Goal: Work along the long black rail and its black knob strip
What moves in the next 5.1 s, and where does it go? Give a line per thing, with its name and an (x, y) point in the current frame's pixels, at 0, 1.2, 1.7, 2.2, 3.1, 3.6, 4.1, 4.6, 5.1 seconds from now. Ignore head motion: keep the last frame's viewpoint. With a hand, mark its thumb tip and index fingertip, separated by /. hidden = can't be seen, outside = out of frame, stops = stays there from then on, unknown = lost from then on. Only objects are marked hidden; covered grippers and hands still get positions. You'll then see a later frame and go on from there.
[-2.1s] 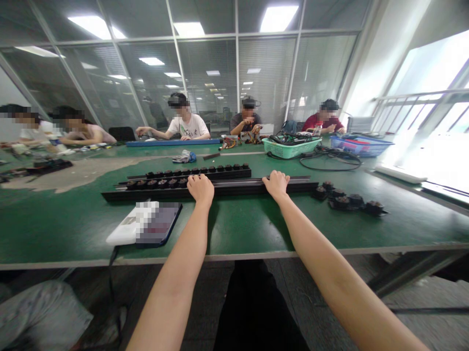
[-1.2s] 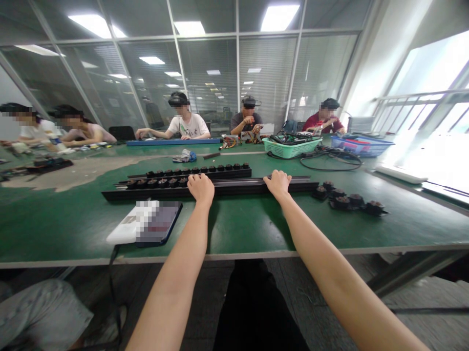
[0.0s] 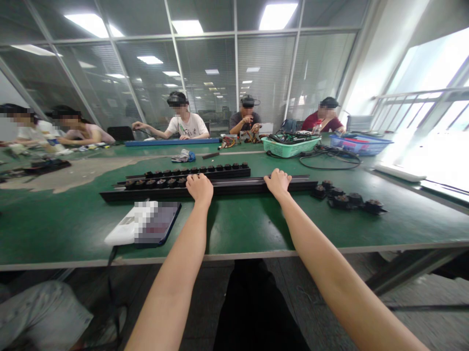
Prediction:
right hand: (268, 177)/(274, 175) (271, 177)/(276, 175) (271, 177)/(276, 175) (271, 177)/(277, 175) (273, 176)/(280, 175) (274, 176)/(278, 175) (275, 176)/(278, 176) (277, 176)/(280, 175) (280, 176)/(283, 175)

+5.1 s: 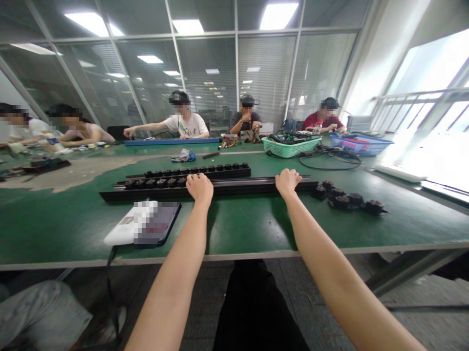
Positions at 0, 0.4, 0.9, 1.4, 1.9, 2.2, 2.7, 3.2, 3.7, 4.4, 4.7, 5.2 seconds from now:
black knob module: hidden hidden hidden hidden hidden (291, 176) (294, 175) (297, 174) (299, 174) (302, 174) (303, 174) hidden
right hand: (281, 176)/(283, 175) (283, 175)/(285, 175) (286, 175)/(288, 175) (288, 174)/(289, 175) (283, 176)/(288, 174) (282, 177)/(288, 177) (285, 173)/(290, 177) (291, 173)/(295, 177) (293, 173)/(297, 177) (295, 173)/(300, 176) stops

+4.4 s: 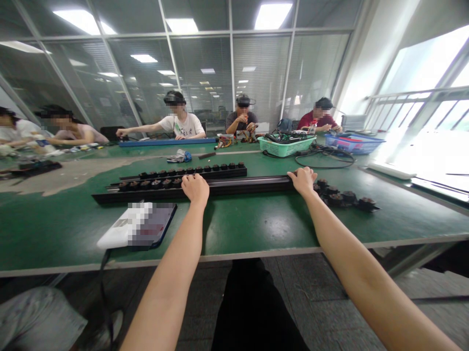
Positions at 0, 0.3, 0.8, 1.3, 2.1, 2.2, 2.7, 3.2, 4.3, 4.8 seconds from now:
black knob module: (296, 174) (297, 173) hidden hidden hidden hidden hidden hidden hidden (314, 173)
right hand: (290, 172)/(294, 175) (291, 172)/(295, 176) (293, 172)/(298, 176) (294, 172)/(299, 176) (297, 171)/(302, 176) (297, 170)/(302, 176) (301, 171)/(304, 175) (302, 169)/(306, 176) (307, 171)/(311, 175) (302, 172)/(309, 176)

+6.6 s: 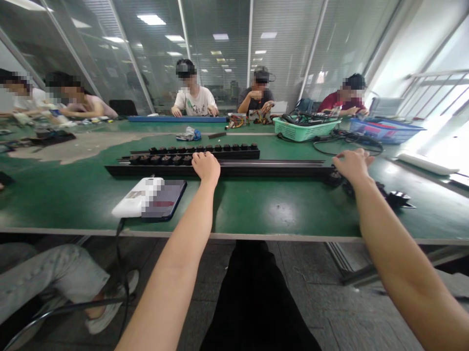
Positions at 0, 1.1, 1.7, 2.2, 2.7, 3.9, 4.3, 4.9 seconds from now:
black knob module: (342, 159) (349, 171) stops
left hand: (211, 157)/(211, 157) (209, 156)/(209, 156) (202, 154)/(205, 152) stops
right hand: (335, 158)/(337, 159) (229, 164)/(227, 159) (209, 160)/(209, 157) (213, 160)/(214, 160) (212, 162)/(212, 152) (213, 162)/(208, 160) stops

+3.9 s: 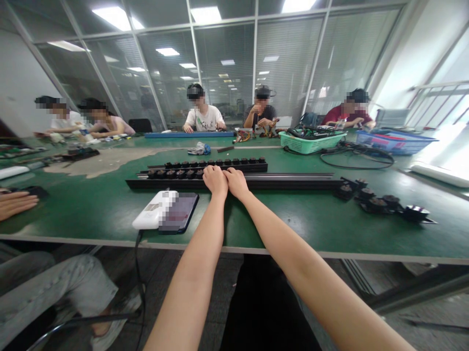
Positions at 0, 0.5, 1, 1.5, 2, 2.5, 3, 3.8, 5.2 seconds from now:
left hand: (217, 170)/(219, 170) (218, 170)/(219, 170) (218, 170)/(220, 170) (218, 171)/(220, 171) (219, 170)/(219, 172) (219, 171)/(221, 172) (219, 171)/(221, 172) (220, 171)/(221, 172) (227, 175)/(231, 175)

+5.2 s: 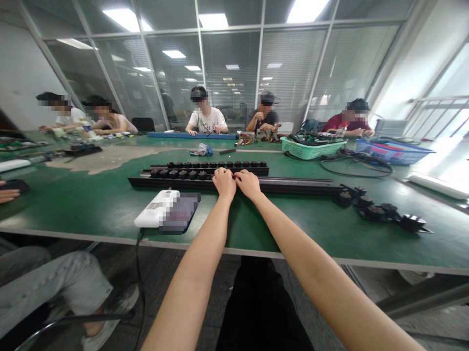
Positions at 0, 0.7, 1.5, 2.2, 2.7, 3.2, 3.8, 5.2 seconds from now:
long black rail: (233, 185) (242, 183) (258, 184) (261, 184) stops
black knob module: (237, 177) (253, 177) (271, 176) (282, 178) (282, 176) (280, 175) (284, 175) (294, 175)
left hand: (230, 177)/(234, 177) (242, 178)/(248, 178) (255, 178)/(262, 178) (256, 177)/(260, 174) stops
right hand: (238, 177)/(233, 176) (254, 178)/(249, 176) (269, 178)/(263, 177) (273, 177)/(276, 177) (274, 177)/(277, 175) (274, 177)/(274, 173) (278, 177)/(278, 175) (288, 178)/(288, 177)

